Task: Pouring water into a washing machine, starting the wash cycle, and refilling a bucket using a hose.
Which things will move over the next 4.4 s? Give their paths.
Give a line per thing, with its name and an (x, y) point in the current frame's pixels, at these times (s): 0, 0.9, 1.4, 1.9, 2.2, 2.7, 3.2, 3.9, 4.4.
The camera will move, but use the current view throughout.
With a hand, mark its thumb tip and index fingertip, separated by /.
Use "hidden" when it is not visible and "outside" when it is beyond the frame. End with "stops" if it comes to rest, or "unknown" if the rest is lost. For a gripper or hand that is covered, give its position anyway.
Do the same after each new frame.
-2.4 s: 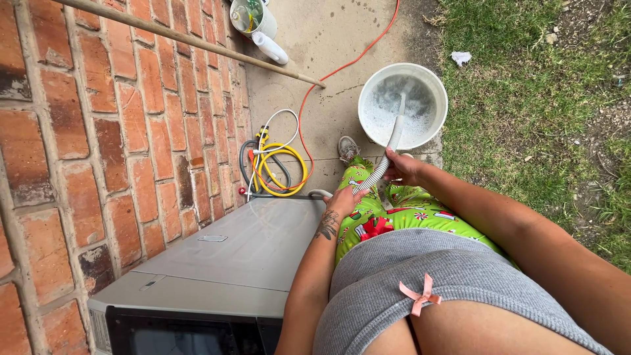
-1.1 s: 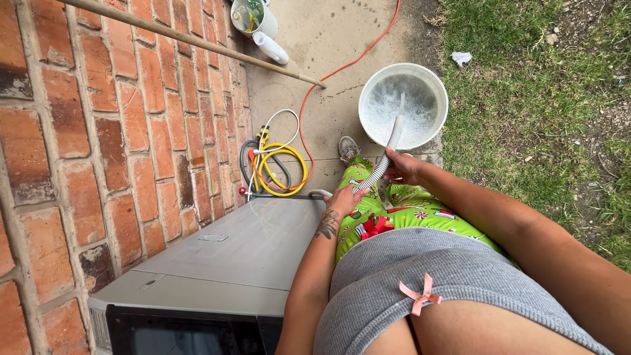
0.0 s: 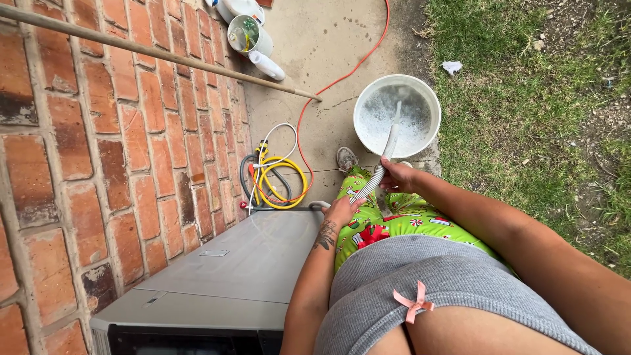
gray corrugated drain hose: (379, 175) (380, 177) (380, 177) (381, 177) (380, 177) (379, 179) (378, 182) (385, 162) (394, 157)
right hand: (381, 155)/(377, 175) (382, 156)/(379, 177) (383, 156)/(380, 177) (384, 156)/(380, 176) (382, 156)/(379, 177) (381, 158)/(378, 179) (381, 161)/(377, 181) (384, 138)/(374, 162) (398, 132)/(390, 153)

